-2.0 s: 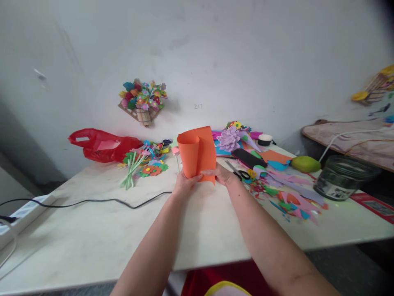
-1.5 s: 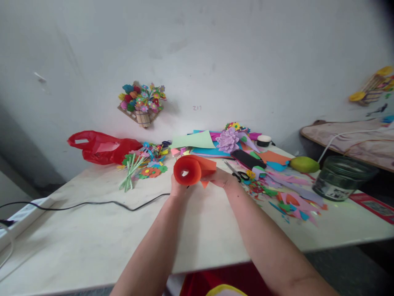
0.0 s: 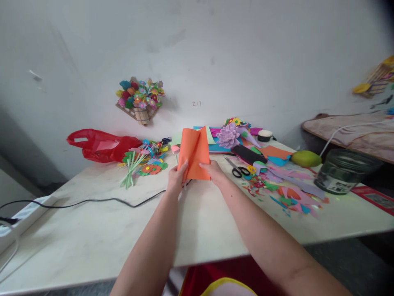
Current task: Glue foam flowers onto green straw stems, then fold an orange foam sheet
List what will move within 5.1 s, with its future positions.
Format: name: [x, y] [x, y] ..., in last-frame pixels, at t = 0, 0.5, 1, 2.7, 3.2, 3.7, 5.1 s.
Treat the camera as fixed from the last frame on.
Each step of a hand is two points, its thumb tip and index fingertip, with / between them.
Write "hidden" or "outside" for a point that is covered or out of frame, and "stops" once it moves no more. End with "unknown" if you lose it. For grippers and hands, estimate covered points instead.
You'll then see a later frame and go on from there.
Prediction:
left hand: [188, 161]/[187, 167] [196, 168]/[189, 164] [192, 167]/[185, 167] [173, 171]/[173, 166] unknown
right hand: [198, 164]/[197, 161] [199, 165]/[198, 162] [198, 166]/[197, 161] [203, 166]/[201, 162] [202, 166]/[201, 162] [208, 160]/[211, 147] [185, 179]/[181, 178]

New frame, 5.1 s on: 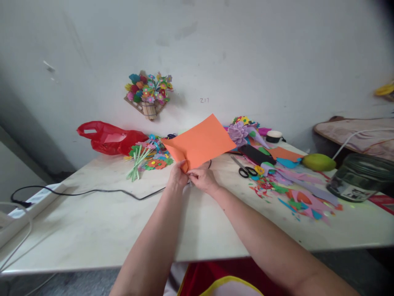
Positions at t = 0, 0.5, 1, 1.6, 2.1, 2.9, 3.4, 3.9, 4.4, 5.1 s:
right hand: [191, 175]/[186, 174] [189, 173]/[186, 169] [189, 171]/[190, 173] [190, 174]/[189, 176] [194, 171]/[193, 165] [195, 171]/[192, 168] [193, 165]/[193, 170] [193, 168]/[194, 173] [196, 161]/[195, 166] [197, 160]/[200, 168]

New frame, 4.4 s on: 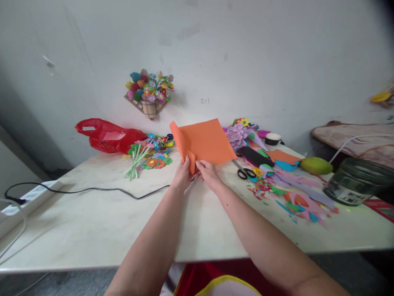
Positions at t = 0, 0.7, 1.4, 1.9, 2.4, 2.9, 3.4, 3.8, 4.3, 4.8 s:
large orange foam sheet: [203, 144] [205, 148] [208, 147] [207, 148] [207, 149] [203, 153] [200, 154] [203, 154] stops
right hand: [195, 162]/[194, 166] [196, 160]/[199, 168] [195, 162]/[196, 168] [193, 162]/[192, 165] [193, 164]/[194, 164] [195, 164]/[194, 163] [195, 165]/[192, 163] [198, 157]/[194, 156] [200, 156]/[196, 155] [198, 160]/[195, 160]

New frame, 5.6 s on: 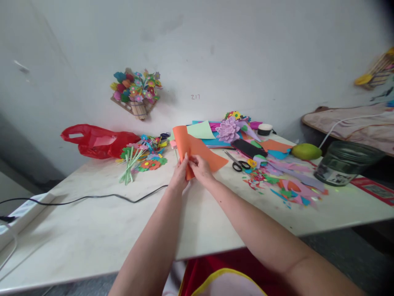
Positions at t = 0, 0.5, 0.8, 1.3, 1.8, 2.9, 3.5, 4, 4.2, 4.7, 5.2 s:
left hand: [188, 154]/[190, 153] [179, 153]/[187, 152] [179, 153]/[187, 153] [181, 153]/[185, 153] [184, 154]/[187, 152] [182, 153]/[190, 152] [179, 152]/[187, 152] [181, 153]/[188, 153] [180, 153]/[189, 154] [179, 152]/[189, 153] [175, 153]/[188, 152]
right hand: [189, 161]/[188, 157] [187, 162]/[185, 160] [182, 168]/[182, 161] [185, 169]/[184, 157] [188, 158]/[188, 158] [189, 163]/[185, 162] [182, 160]/[186, 165] [187, 158]/[187, 159] [187, 159]/[188, 156] [187, 158]/[187, 158] [185, 159]/[183, 160]

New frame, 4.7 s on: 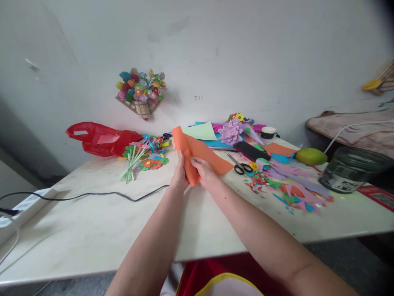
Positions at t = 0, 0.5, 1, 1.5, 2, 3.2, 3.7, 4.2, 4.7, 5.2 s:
large orange foam sheet: [197, 155] [194, 156] [195, 157] [194, 156] [194, 155] [179, 154] [178, 155] [180, 155] [182, 154] [184, 154]
left hand: [181, 153]/[192, 154] [177, 153]/[190, 153] [176, 153]/[189, 152] [176, 153]/[189, 152] [173, 153]/[190, 154] [168, 156]/[172, 151] [164, 156]/[174, 151] [164, 155]/[173, 150] [165, 154]/[174, 148] [166, 153]/[176, 148]
right hand: [189, 159]/[189, 158] [187, 159]/[185, 161] [185, 160]/[181, 161] [186, 160]/[182, 160] [187, 159]/[185, 163] [185, 172]/[181, 162] [185, 171]/[183, 165] [184, 170]/[184, 166] [182, 169]/[184, 169] [182, 169]/[184, 170]

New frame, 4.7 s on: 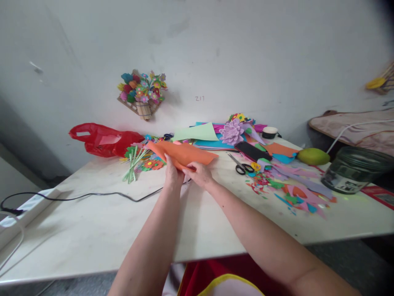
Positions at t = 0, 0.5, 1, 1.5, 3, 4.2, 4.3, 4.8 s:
left hand: [166, 154]/[175, 148] [167, 154]/[177, 148] [167, 153]/[177, 148] [165, 153]/[174, 149] [160, 154]/[162, 154] [161, 151]/[159, 161] [163, 151]/[162, 159] [164, 152]/[164, 154]
right hand: [183, 169]/[185, 170] [183, 170]/[185, 171] [185, 170]/[185, 172] [185, 171]/[186, 174] [189, 164]/[192, 168] [201, 153]/[201, 156] stops

